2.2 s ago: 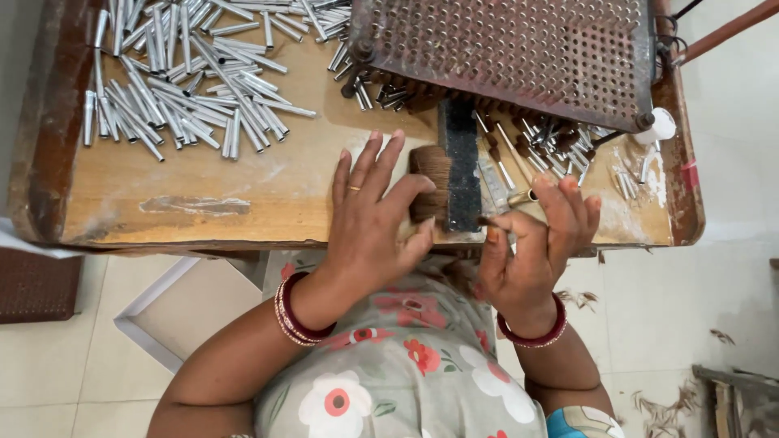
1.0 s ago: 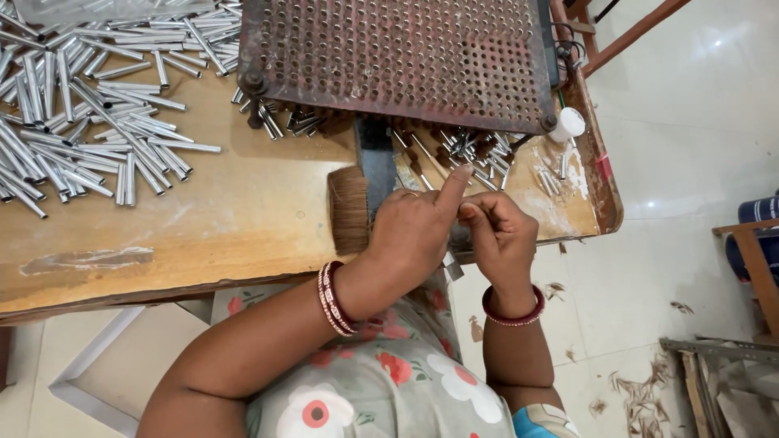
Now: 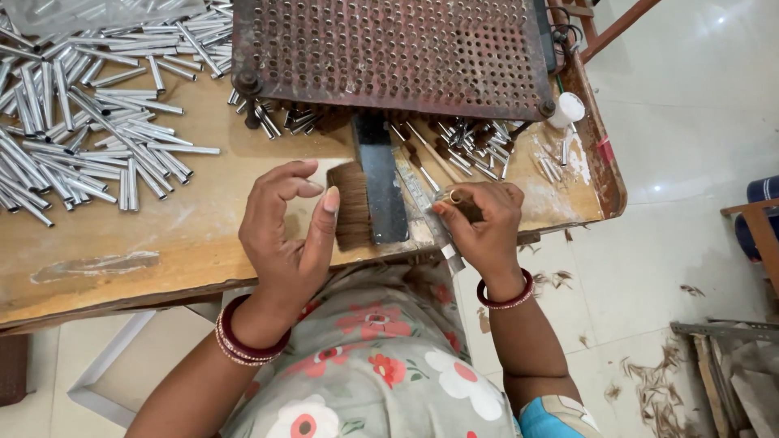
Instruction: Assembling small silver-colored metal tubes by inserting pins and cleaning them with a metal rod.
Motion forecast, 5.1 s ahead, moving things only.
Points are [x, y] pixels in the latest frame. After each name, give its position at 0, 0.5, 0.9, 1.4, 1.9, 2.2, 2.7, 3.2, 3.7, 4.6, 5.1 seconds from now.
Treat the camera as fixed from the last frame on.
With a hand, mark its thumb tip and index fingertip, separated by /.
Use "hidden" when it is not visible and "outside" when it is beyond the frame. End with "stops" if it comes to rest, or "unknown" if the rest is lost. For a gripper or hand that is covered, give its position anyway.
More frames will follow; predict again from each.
silver metal tube: hidden hidden hidden hidden hidden hidden hidden [289, 111] [428, 263] [417, 271] [413, 268]
small tuft of brown bristles: [454, 203] [451, 201] [449, 200] [465, 234] [446, 248] [444, 259] [485, 236] [478, 246] [452, 259] [446, 265] [442, 269]
left hand: [332, 198]/[317, 200] [324, 200]/[309, 193] [330, 204]/[315, 197] [425, 230]/[422, 215] [441, 248]/[439, 257] [423, 241]/[415, 245] [174, 74]/[159, 63] [273, 132]/[294, 91] [423, 276]/[422, 265] [411, 272]/[413, 261] [412, 275]/[412, 263]
right hand: [435, 208]/[453, 197] [434, 207]/[455, 199] [454, 192]/[464, 187] [493, 230]/[485, 224] [448, 268]/[452, 242] [449, 250]/[453, 244] [501, 235]/[500, 225] [489, 246]/[489, 235] [467, 258]/[462, 246] [433, 277]/[442, 258] [447, 298]/[457, 245]

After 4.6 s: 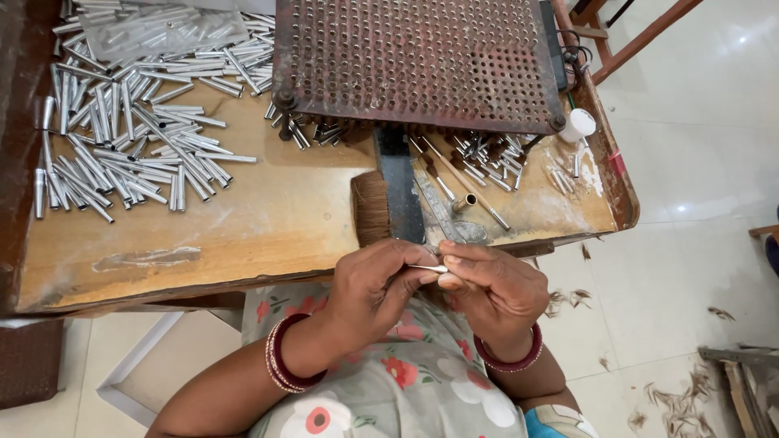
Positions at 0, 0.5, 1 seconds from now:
right hand: [443, 273]/[453, 256] [457, 295]/[468, 243] [447, 303]/[457, 259]

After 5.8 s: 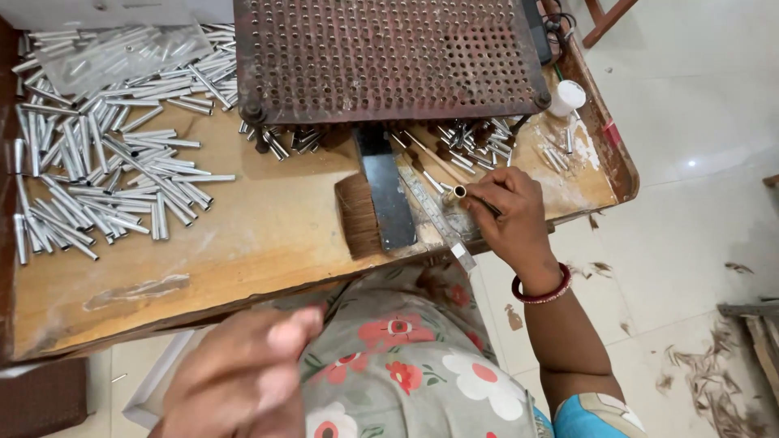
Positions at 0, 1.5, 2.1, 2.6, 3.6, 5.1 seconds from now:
thin wooden rod with metal tip: [441, 164] [476, 183] [412, 259] [456, 194] [454, 202] [454, 202]
silver metal tube: hidden [353, 224] [345, 229] [383, 248] [416, 298] [474, 278]
left hand: [288, 381]/[279, 355] [348, 231]/[353, 221] [342, 232]/[346, 229] [381, 258]/[383, 251] [391, 278]/[400, 282] [435, 311]/[432, 290]
right hand: [467, 203]/[469, 191] [497, 222]/[506, 216] [455, 277]/[461, 268] [468, 228]/[479, 206] [425, 312]/[425, 290] [486, 284]/[483, 276]

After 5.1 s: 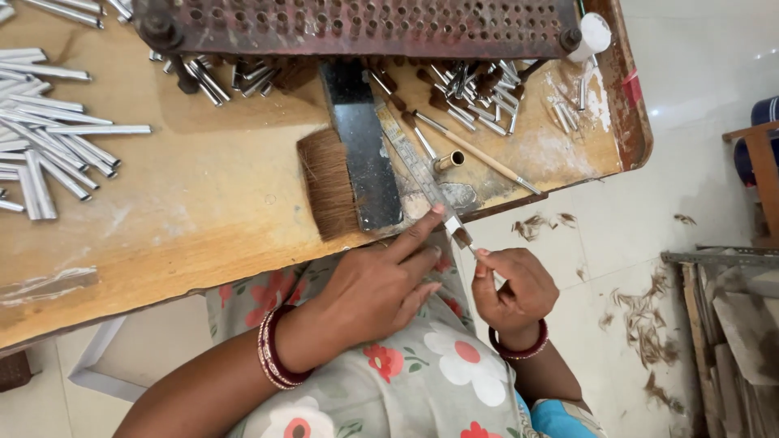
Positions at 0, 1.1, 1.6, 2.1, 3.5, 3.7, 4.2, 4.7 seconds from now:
small brass cylinder mould: [449, 161] [449, 161] [449, 161] [449, 161] [449, 161] [449, 161] [451, 171] [453, 184]
small tuft of brown bristles: hidden hidden [344, 197] [385, 206] [465, 191] [467, 164] [467, 168] [466, 174]
left hand: [427, 285]/[425, 261] [254, 205]/[200, 136] [341, 215]/[331, 188] [342, 232]/[325, 204] [379, 218]/[373, 223] [436, 200]/[417, 122] [444, 186]/[477, 117] [435, 185]/[433, 100]
right hand: [487, 258]/[486, 250] [352, 208]/[357, 192] [357, 191]/[364, 189] [402, 210]/[412, 195] [474, 188]/[474, 186] [478, 162]/[478, 158] [474, 169]/[475, 167] [447, 227]/[488, 146]

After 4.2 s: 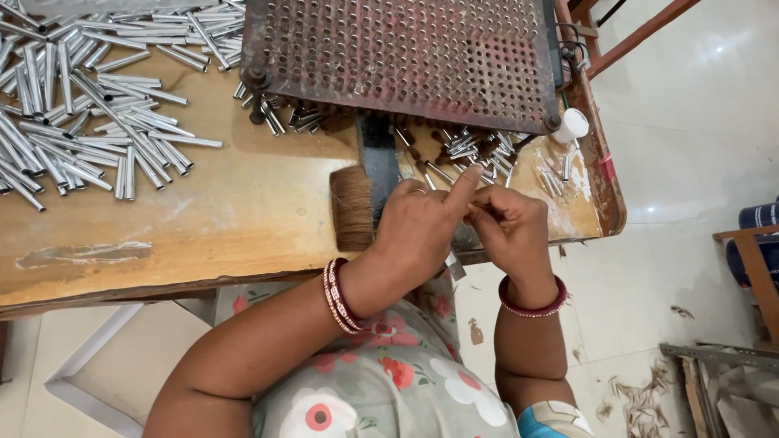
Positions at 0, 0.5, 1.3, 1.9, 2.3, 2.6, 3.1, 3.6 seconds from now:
small tuft of brown bristles: [462, 203] [461, 203] [452, 205] [447, 207] [460, 236] [449, 251] [432, 257] [475, 236]
left hand: [442, 221]/[470, 164] [435, 213]/[436, 144] [321, 191]/[305, 183] [324, 195]/[309, 187] [413, 235]/[409, 211] [437, 247]/[430, 257] [394, 229]/[383, 231] [118, 52]/[123, 50]
right hand: [469, 207]/[469, 206] [445, 252]/[479, 185] [434, 212]/[457, 207] [452, 196]/[462, 195] [488, 234]/[481, 228] [467, 261]/[460, 242] [451, 255]/[456, 241] [490, 233]/[492, 221]

